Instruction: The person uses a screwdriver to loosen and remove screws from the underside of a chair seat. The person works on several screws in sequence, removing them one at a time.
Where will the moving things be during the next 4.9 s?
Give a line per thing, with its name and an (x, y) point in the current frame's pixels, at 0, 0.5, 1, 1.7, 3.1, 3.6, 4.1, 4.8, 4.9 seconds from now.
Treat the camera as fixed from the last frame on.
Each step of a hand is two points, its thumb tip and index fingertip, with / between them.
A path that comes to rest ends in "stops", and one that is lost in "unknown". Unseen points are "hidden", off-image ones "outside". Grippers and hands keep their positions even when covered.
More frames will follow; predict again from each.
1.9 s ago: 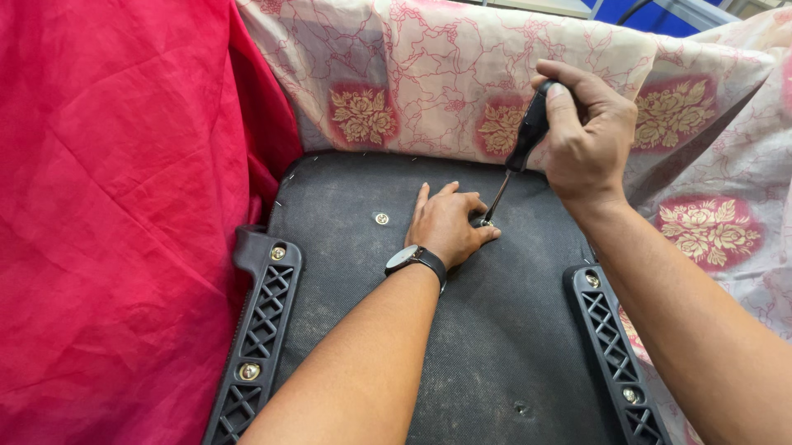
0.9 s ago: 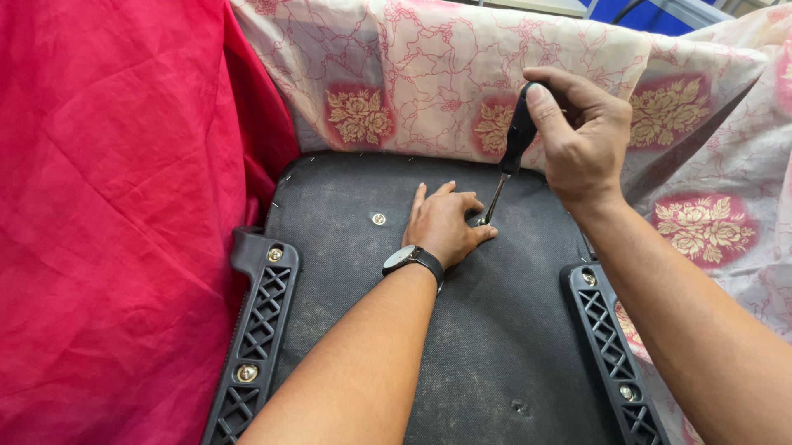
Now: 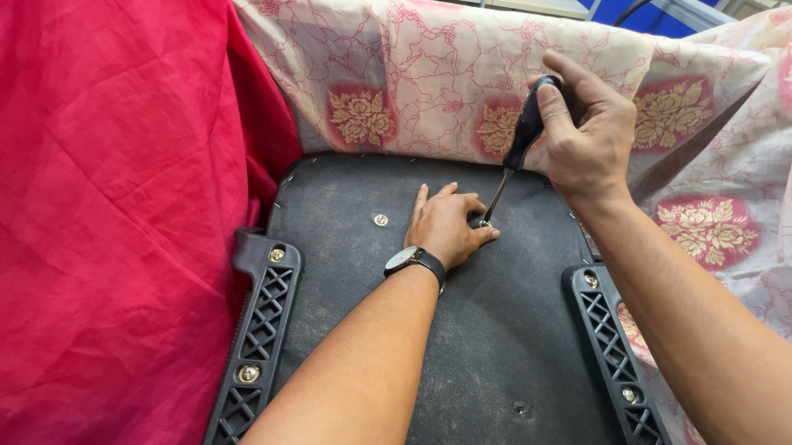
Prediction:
right hand: (541, 89)/(543, 64) (529, 95)/(532, 75) (525, 80)/(520, 61) (532, 84)/(533, 73) (542, 91)/(545, 65) (532, 88)/(531, 69) (537, 90)/(536, 65) stops

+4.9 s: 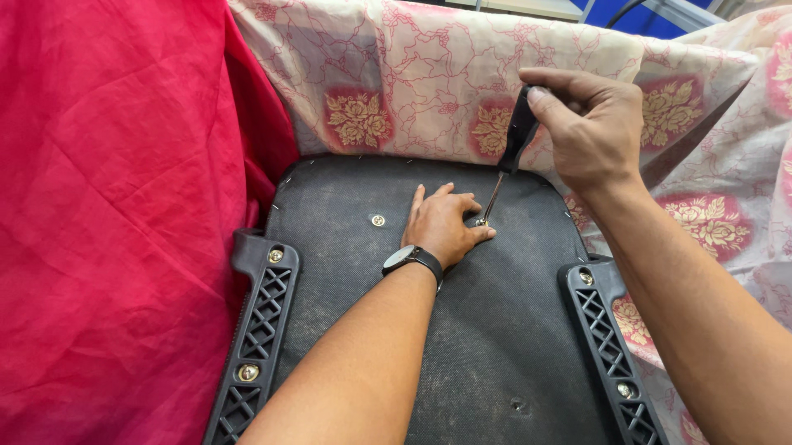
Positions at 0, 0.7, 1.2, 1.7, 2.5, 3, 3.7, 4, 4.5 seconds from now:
black-handled screwdriver: (512, 151) (512, 154) (517, 155) (516, 155) (504, 156) (532, 151) (524, 255) (521, 273) (521, 273)
right hand: (530, 90)/(525, 72) (527, 90)/(526, 81) (535, 92)/(537, 78) (535, 95)/(540, 81) (524, 102)/(528, 71) (574, 96)/(589, 61) (518, 205)/(527, 199) (505, 210)/(517, 205) (494, 224)/(500, 203)

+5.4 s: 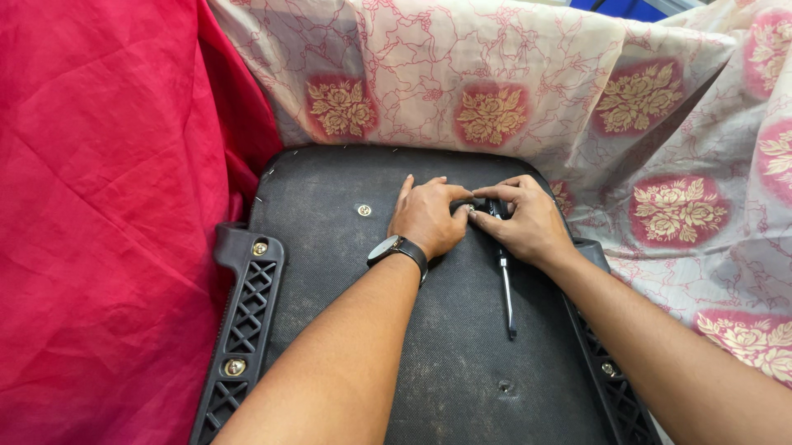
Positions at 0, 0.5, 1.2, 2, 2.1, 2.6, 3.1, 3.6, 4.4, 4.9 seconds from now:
right hand: (473, 217)/(478, 192) (487, 213)/(486, 183) (479, 219)/(481, 195) (479, 220)/(479, 202) (480, 220)/(478, 202) (480, 222)/(478, 203) (478, 217)/(481, 183) (478, 221)/(475, 196) (514, 178)/(521, 190) (483, 208)/(484, 192)

